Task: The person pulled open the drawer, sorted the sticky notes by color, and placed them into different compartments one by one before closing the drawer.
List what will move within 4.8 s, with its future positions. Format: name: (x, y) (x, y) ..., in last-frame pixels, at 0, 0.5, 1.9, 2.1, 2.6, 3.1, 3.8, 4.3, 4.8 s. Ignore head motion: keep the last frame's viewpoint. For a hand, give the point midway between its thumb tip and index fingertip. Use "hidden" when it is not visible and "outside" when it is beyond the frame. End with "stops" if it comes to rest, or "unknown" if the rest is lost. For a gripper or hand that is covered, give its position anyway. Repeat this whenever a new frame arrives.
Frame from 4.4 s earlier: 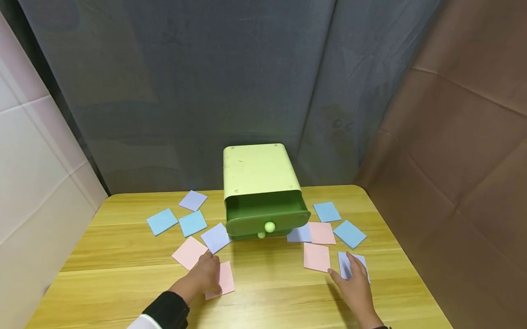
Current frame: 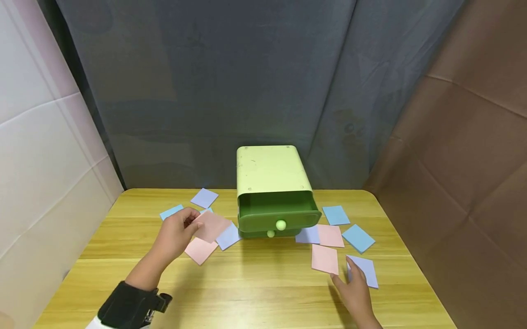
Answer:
pink sticky note pad: (212, 227) (230, 202) (266, 206) (268, 207) (270, 207) (270, 208) (270, 208) (268, 209) (264, 209)
left hand: (207, 222) (225, 200) (270, 207) (272, 207) (274, 206) (273, 206) (272, 208) (272, 206) (263, 204)

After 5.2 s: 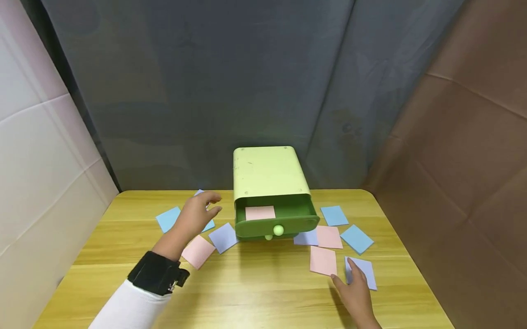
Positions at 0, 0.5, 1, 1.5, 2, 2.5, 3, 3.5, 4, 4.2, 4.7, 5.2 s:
pink sticky note pad: (198, 251) (198, 251) (198, 251) (198, 251) (198, 251) (198, 251) (198, 251) (202, 251) (201, 252) (200, 252) (198, 250) (193, 232)
left hand: (227, 205) (203, 225) (197, 241) (200, 250) (201, 253) (200, 254) (200, 252) (201, 253) (197, 252) (197, 251) (196, 247) (190, 230)
right hand: (348, 268) (345, 268) (345, 268) (343, 266) (342, 265) (342, 265) (342, 265) (343, 264) (338, 264) (335, 263) (325, 258) (321, 255)

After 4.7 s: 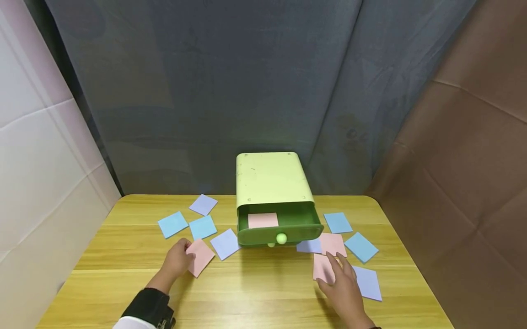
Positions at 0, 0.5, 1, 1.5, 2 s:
pink sticky note pad: (199, 257) (194, 239) (204, 216) (239, 207) (264, 213)
left hand: (197, 253) (192, 236) (201, 214) (235, 206) (263, 210)

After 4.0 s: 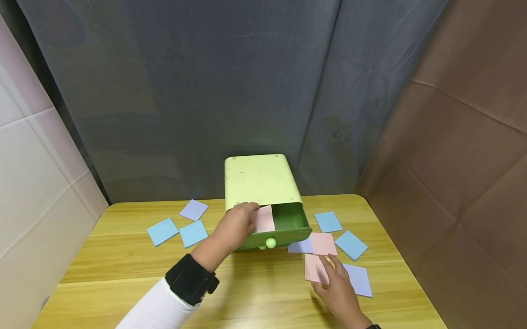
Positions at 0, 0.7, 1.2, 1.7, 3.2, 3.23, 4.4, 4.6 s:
left hand: (263, 217) (260, 217) (260, 217) (253, 217) (202, 249) (202, 250) unknown

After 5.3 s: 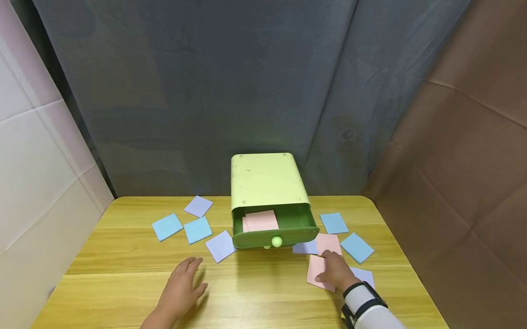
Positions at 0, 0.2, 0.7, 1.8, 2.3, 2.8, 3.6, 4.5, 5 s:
pink sticky note pad: (319, 272) (320, 272) (323, 271) (337, 208) (310, 203) (294, 216) (288, 219) stops
left hand: (211, 272) (210, 273) (207, 274) (206, 277) (204, 278) stops
right hand: (326, 270) (327, 268) (332, 266) (351, 206) (322, 201) (305, 212) (294, 213) (299, 215) (316, 210)

